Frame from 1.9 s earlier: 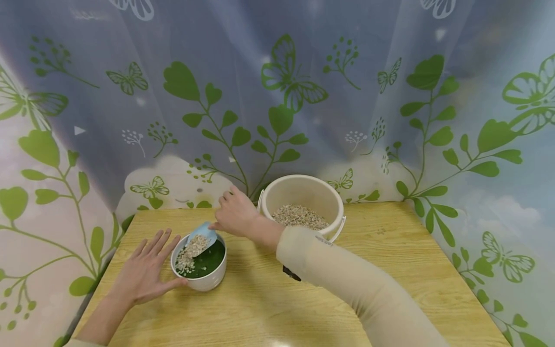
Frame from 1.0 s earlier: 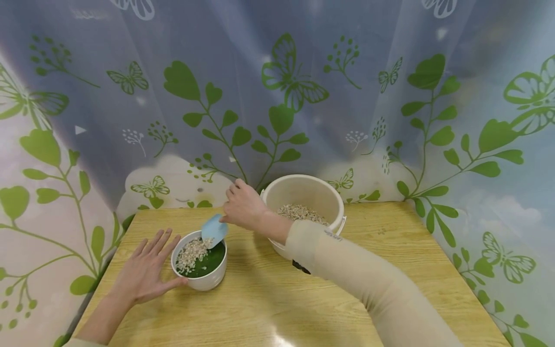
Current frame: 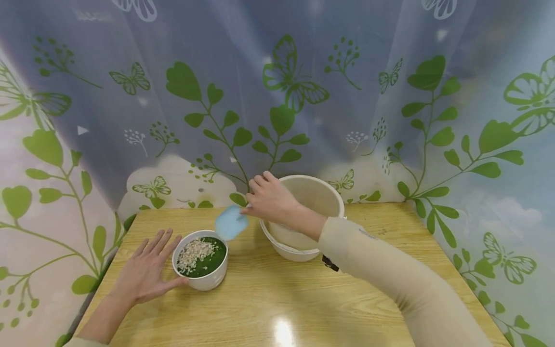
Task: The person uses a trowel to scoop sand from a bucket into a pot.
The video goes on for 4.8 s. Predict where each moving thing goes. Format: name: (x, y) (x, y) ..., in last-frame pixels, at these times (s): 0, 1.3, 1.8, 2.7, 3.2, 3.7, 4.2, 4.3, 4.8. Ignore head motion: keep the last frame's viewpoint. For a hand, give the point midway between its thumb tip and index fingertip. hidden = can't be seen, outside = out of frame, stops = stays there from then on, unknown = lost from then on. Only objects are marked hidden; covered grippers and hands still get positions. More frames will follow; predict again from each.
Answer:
light blue plastic trowel: (233, 221) (286, 203) (300, 200) (308, 202) (308, 203) (307, 201) (308, 201) (308, 202) (304, 204)
left hand: (190, 254) (229, 236) (249, 229) (268, 214) (270, 209) stops
right hand: (253, 205) (306, 192) (316, 191) (319, 191) (317, 191) (314, 188) (315, 189) (314, 189) (309, 190)

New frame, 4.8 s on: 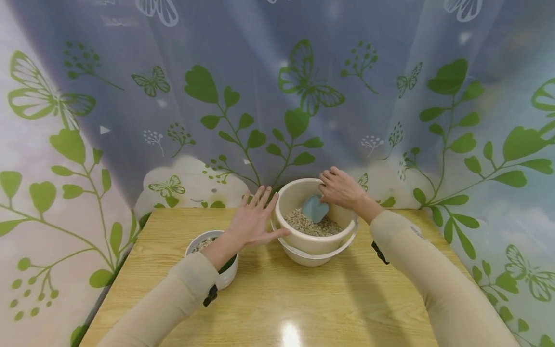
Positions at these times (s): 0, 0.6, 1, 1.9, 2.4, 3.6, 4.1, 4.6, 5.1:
light blue plastic trowel: (316, 207) (309, 210) (305, 215) (304, 221) (304, 222) (305, 220) stops
right hand: (322, 194) (314, 197) (313, 203) (311, 210) (310, 212) (313, 210) (314, 210) (316, 207) (318, 206)

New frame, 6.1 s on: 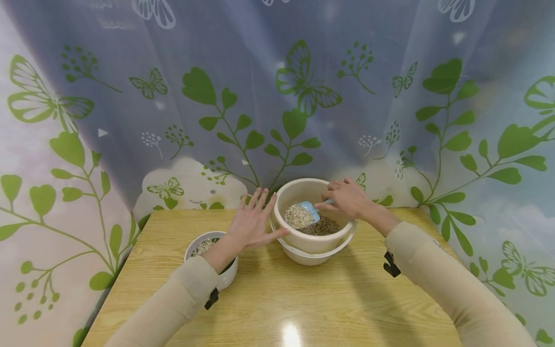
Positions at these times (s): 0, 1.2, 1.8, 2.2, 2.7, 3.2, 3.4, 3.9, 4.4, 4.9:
light blue plastic trowel: (305, 213) (305, 209) (303, 210) (301, 210) (293, 214) (280, 223) (274, 225) (260, 230) (248, 235) (237, 242)
right hand: (319, 205) (321, 202) (319, 203) (317, 203) (310, 207) (298, 212) (292, 215) (281, 219) (269, 221) (258, 226)

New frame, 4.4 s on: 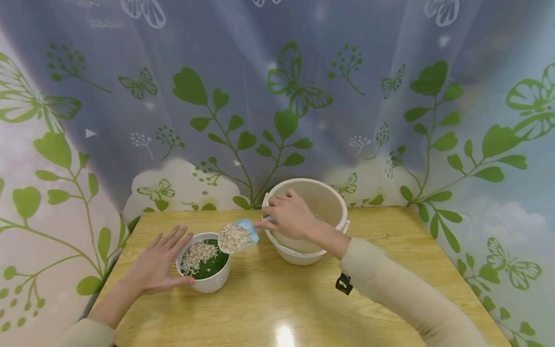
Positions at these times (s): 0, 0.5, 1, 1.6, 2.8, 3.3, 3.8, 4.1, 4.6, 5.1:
light blue plastic trowel: (241, 235) (230, 243) (224, 245) (215, 250) (214, 251) (218, 248) (219, 244) (221, 241) (224, 237) (226, 232)
right hand: (262, 221) (251, 226) (245, 229) (236, 232) (234, 232) (235, 227) (237, 224) (238, 223) (239, 217) (240, 214)

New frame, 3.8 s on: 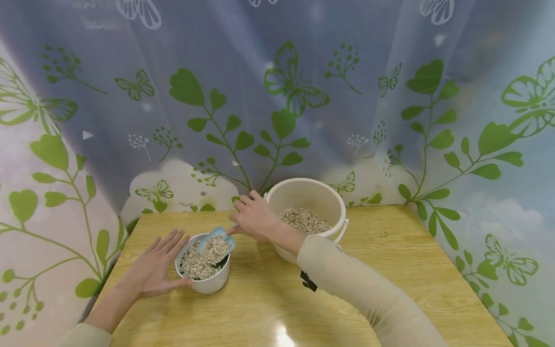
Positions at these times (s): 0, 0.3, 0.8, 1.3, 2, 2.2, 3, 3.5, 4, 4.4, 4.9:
light blue plastic trowel: (218, 245) (220, 242) (223, 237) (224, 232) (218, 226) (217, 225) (217, 229) (228, 229) (252, 221) (280, 212) (303, 206)
left hand: (196, 254) (197, 254) (197, 253) (197, 253) (196, 254) (196, 253) (196, 253) (196, 253) (204, 249) (222, 244) (245, 238)
right hand: (236, 225) (237, 223) (238, 217) (239, 214) (235, 210) (234, 210) (235, 212) (247, 212) (274, 208) (300, 203) (322, 199)

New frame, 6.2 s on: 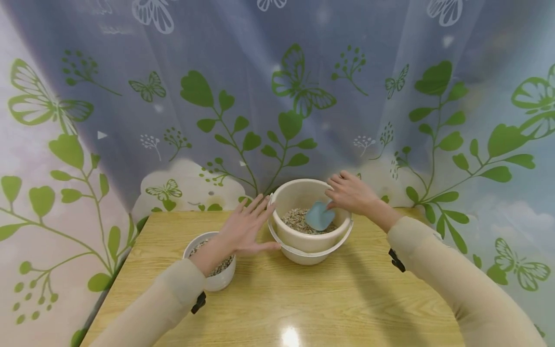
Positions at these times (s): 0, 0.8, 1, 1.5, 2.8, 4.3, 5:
light blue plastic trowel: (321, 215) (318, 209) (318, 208) (318, 212) (315, 220) (309, 225) (306, 223)
right hand: (329, 201) (323, 196) (322, 195) (321, 198) (317, 207) (312, 217) (310, 215)

